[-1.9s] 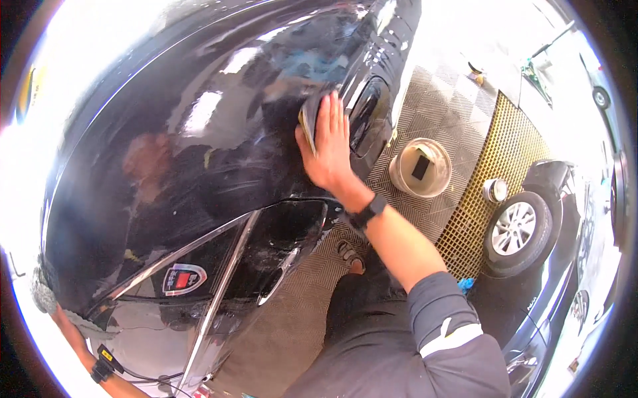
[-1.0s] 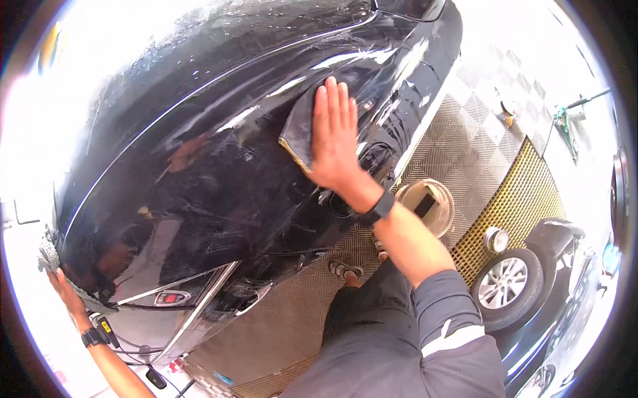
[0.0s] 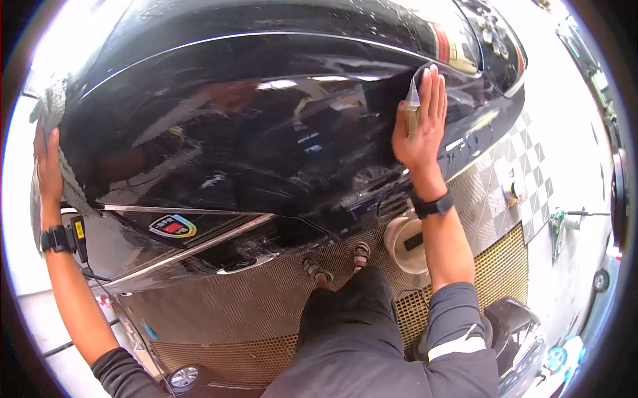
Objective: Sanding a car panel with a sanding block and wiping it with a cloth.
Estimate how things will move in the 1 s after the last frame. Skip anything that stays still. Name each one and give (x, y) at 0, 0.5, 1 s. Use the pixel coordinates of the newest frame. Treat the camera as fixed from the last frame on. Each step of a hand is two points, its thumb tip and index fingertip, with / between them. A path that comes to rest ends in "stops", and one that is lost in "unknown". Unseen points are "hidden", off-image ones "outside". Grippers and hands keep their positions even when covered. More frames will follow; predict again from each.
folded black and yellow sanding pad: (415, 99) (422, 87) (241, 131)
right hand: (403, 104)/(427, 72) (409, 90)/(428, 60) (265, 123)/(206, 75)

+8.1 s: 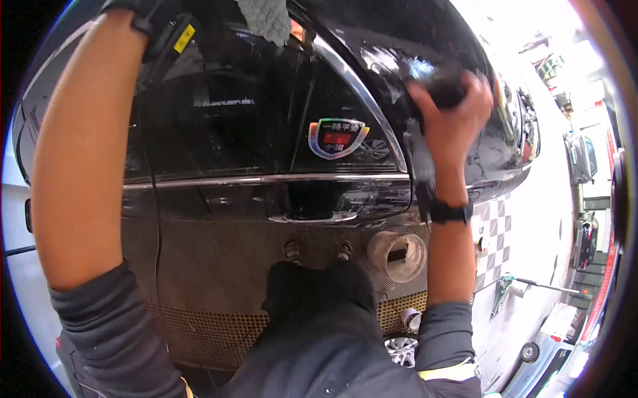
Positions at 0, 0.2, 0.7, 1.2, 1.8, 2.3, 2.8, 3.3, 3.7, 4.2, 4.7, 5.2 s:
folded black and yellow sanding pad: (445, 92) (498, 137) (422, 51) (478, 112) (478, 116) (483, 124) (385, 45) outside (287, 7) (357, 10) outside outside
gray-green microfiber cloth: (264, 18) outside outside (477, 62) (468, 49) hidden hidden hidden hidden hidden hidden hidden
left hand: outside outside (442, 13)/(454, 3) (447, 71)/(486, 70) (450, 45)/(477, 33) unknown
right hand: (408, 90)/(462, 71) (488, 129)/(499, 134) (409, 66)/(427, 32) (465, 127)/(491, 109) (472, 133)/(495, 114) (480, 129)/(499, 108) (418, 44)/outside outside (337, 7)/outside (391, 6)/outside outside outside

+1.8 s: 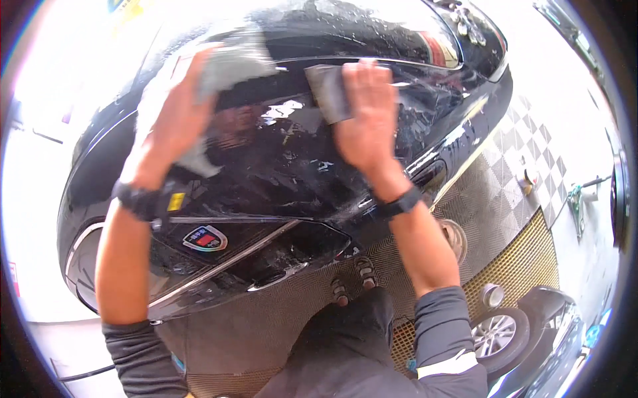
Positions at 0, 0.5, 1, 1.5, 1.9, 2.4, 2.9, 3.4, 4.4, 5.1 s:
folded black and yellow sanding pad: (333, 92) (328, 102) (148, 186) (99, 207) (113, 210) (127, 179) (97, 206) (98, 205) (91, 193) (108, 203)
gray-green microfiber cloth: (227, 66) (58, 178) (60, 186) (58, 190) (58, 200) (59, 197) (57, 208) (56, 207) (58, 197) (57, 203)
left hand: (209, 90)/(213, 46) (59, 191)/(50, 190) (63, 196)/(52, 189) (61, 202)/(51, 191) (61, 212)/(49, 205) (60, 209)/(49, 201) (61, 215)/(49, 207) (59, 212)/(47, 203) (62, 209)/(49, 201) (61, 216)/(48, 208)
right hand: (347, 112)/(350, 67) (337, 108)/(327, 65) (159, 159)/(120, 149) (108, 191)/(82, 191) (126, 183)/(86, 199) (135, 151)/(95, 157) (99, 186)/(71, 194) (99, 180)/(74, 192) (93, 181)/(72, 186) (119, 191)/(84, 182)

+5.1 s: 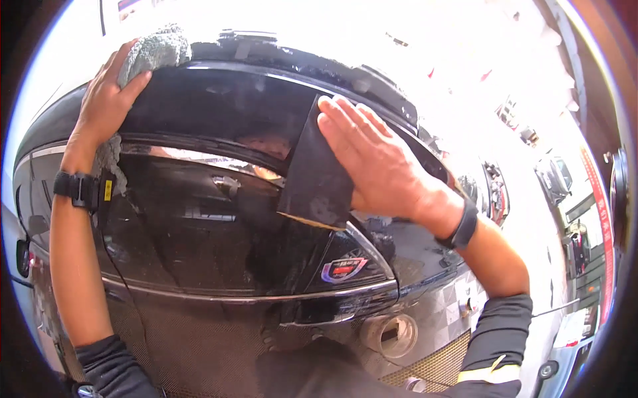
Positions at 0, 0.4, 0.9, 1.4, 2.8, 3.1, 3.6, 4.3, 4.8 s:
folded black and yellow sanding pad: (321, 169) (273, 187) (307, 207) (337, 214) (413, 182) (461, 207) (486, 227) (389, 201) (408, 259)
gray-green microfiber cloth: (154, 54) (154, 53) (170, 48) (194, 45) (114, 63) (98, 68) (72, 77) (102, 55) (92, 57)
left hand: (140, 73)/(134, 40) (141, 76)/(136, 41) (160, 68)/(154, 32) (185, 62)/(176, 24) (101, 92)/(94, 65) (87, 95)/(85, 82) (64, 99)/(65, 95) (92, 85)/(92, 68) (87, 80)/(88, 69)
right hand: (346, 174)/(325, 116) (301, 187)/(265, 123) (335, 214)/(307, 156) (363, 212)/(339, 159) (417, 196)/(443, 167) (454, 215)/(473, 198) (481, 231)/(487, 226) (383, 220)/(430, 195) (400, 261)/(433, 254)

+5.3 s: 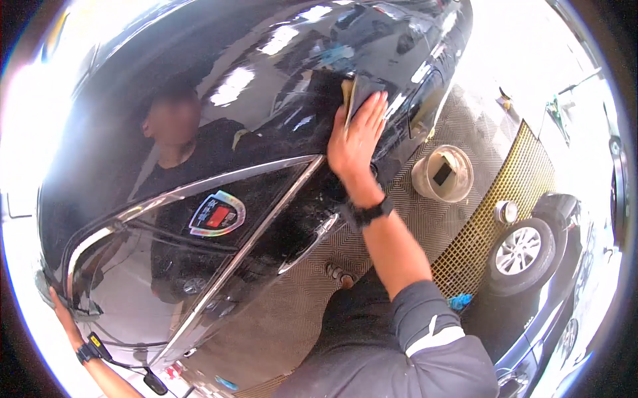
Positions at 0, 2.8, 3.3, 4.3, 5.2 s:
folded black and yellow sanding pad: (359, 98) (188, 148) (102, 156) (57, 269) (40, 192)
gray-green microfiber cloth: (48, 284) (83, 299) (48, 272) (52, 288) (53, 286)
left hand: (51, 289)/(51, 284) (59, 271)/(52, 259) (59, 277)/(43, 270) (60, 297)/(48, 295) (60, 292)/(46, 290)
right hand: (340, 110)/(379, 94) (181, 166)/(186, 131) (97, 174)/(102, 128) (63, 261)/(47, 249) (53, 206)/(53, 188)

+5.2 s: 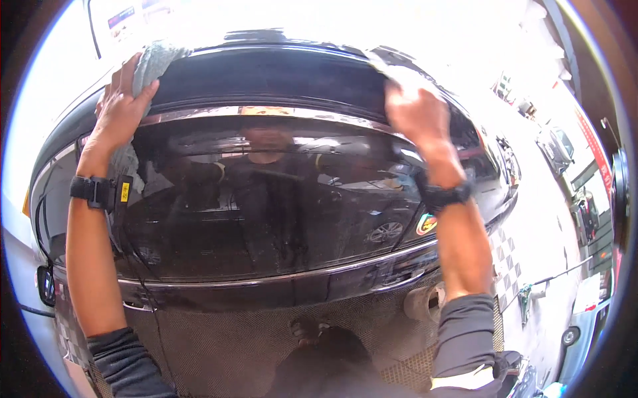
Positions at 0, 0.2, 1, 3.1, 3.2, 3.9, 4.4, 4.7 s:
folded black and yellow sanding pad: (387, 66) (293, 68) (326, 92) (298, 76) (325, 76) (369, 105) (358, 102) (375, 103)
gray-green microfiber cloth: (152, 66) (135, 73) (123, 80) (110, 89) (112, 87) (111, 85) (123, 78) (129, 75)
left hand: (149, 84)/(135, 54) (135, 90)/(121, 64) (119, 99)/(109, 72) (109, 107)/(101, 79) (106, 108)/(98, 81) (102, 111)/(94, 89) (113, 101)/(104, 76) (121, 98)/(112, 70)
right hand: (392, 90)/(391, 83) (331, 77)/(329, 69) (342, 100)/(326, 66) (317, 77)/(285, 57) (328, 80)/(300, 57) (377, 111)/(368, 72) (373, 108)/(366, 72) (379, 109)/(381, 68)

